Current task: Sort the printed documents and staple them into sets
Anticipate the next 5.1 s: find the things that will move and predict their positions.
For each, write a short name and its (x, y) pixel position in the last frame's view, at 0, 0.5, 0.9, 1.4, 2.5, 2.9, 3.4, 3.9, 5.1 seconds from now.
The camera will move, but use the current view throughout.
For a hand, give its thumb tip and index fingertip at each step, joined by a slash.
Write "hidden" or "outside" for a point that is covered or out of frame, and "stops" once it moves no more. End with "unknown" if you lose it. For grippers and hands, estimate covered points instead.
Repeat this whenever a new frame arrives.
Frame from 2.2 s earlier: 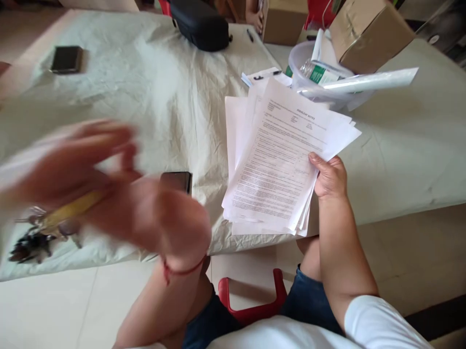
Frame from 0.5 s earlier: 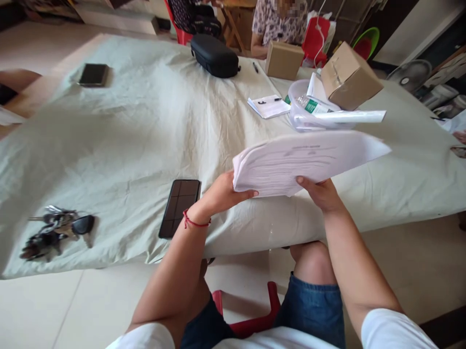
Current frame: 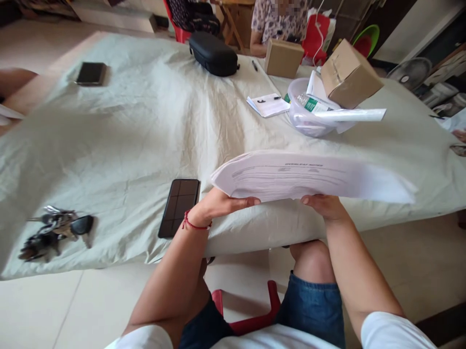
stack of printed documents: (302, 180) (293, 185) (283, 231) (280, 223) (273, 234) (274, 232) (271, 231) stops
left hand: (265, 200)/(260, 183) (256, 170)/(264, 173) (260, 196)/(261, 204) (250, 188)/(254, 198) (256, 190)/(260, 204) (252, 185)/(259, 202) (248, 184)/(256, 205) (249, 188)/(256, 208) (250, 190)/(258, 205)
right hand: (292, 196)/(291, 175) (305, 196)/(299, 184) (312, 202)/(305, 202) (307, 203)/(299, 200) (255, 192)/(245, 191) (262, 186)/(258, 186) (263, 185)/(259, 188) (262, 187)/(264, 192) (261, 186)/(265, 190)

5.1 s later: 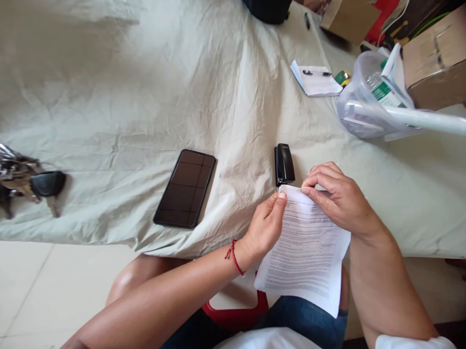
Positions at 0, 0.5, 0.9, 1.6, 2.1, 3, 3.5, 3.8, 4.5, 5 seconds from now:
stack of printed documents: (306, 248) (307, 248) (311, 253) (305, 254) (304, 250) (301, 251) (300, 260) (302, 265) (306, 251) (310, 241)
left hand: (285, 190)/(288, 209) (289, 188)/(287, 207) (290, 190)/(288, 205) (286, 184)/(287, 202) (286, 180)/(281, 204) (330, 224)/(312, 236) (313, 207)/(305, 228) (283, 201)/(278, 217) (270, 192)/(275, 206) (271, 191)/(275, 196)
right hand: (301, 187)/(305, 195) (297, 187)/(301, 197) (297, 183)/(297, 191) (286, 192)/(270, 184) (291, 192)/(285, 193) (332, 174)/(335, 190) (309, 181)/(321, 195) (295, 189)/(305, 201) (289, 184)/(298, 193) (294, 180)/(296, 188)

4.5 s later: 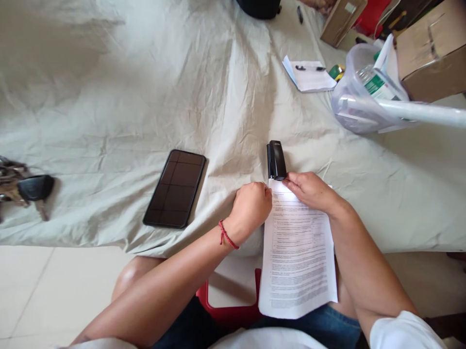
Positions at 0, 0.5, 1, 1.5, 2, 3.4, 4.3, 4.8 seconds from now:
stack of printed documents: (299, 248) (303, 239) (302, 242) (302, 242) (303, 251) (300, 179) (300, 185) (303, 179)
left hand: (263, 191)/(267, 204) (263, 190)/(267, 194) (265, 188)/(271, 200) (265, 189)/(270, 200) (270, 197)/(274, 207) (276, 167)/(267, 176) (262, 164)/(261, 174) unknown
right hand: (282, 181)/(291, 190) (287, 178)/(289, 186) (293, 188)/(275, 173) (288, 192)/(271, 172) (298, 188)/(287, 175) (323, 183)/(318, 179) (325, 178)/(329, 174) (338, 174)/(343, 170)

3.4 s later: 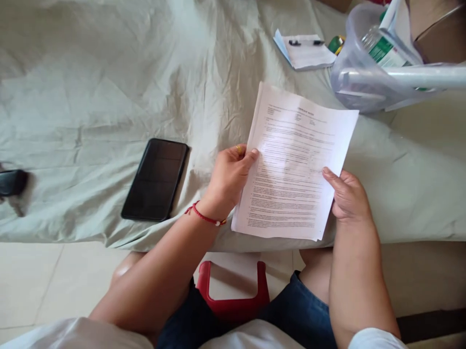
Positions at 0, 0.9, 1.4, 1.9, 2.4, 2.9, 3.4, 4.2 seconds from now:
stack of printed documents: (293, 165) (294, 172) (300, 167) (275, 175) (290, 180) (289, 190) (288, 190) (292, 171)
left hand: (264, 151)/(255, 162) (250, 150)/(248, 161) unknown
right hand: (319, 168)/(316, 166) (324, 164)/(330, 159) (339, 159)/(345, 154) (338, 158)/(333, 160) (325, 160)/(327, 157) (313, 162)/(319, 157) (321, 160)/(329, 154) (338, 160)/(346, 155)

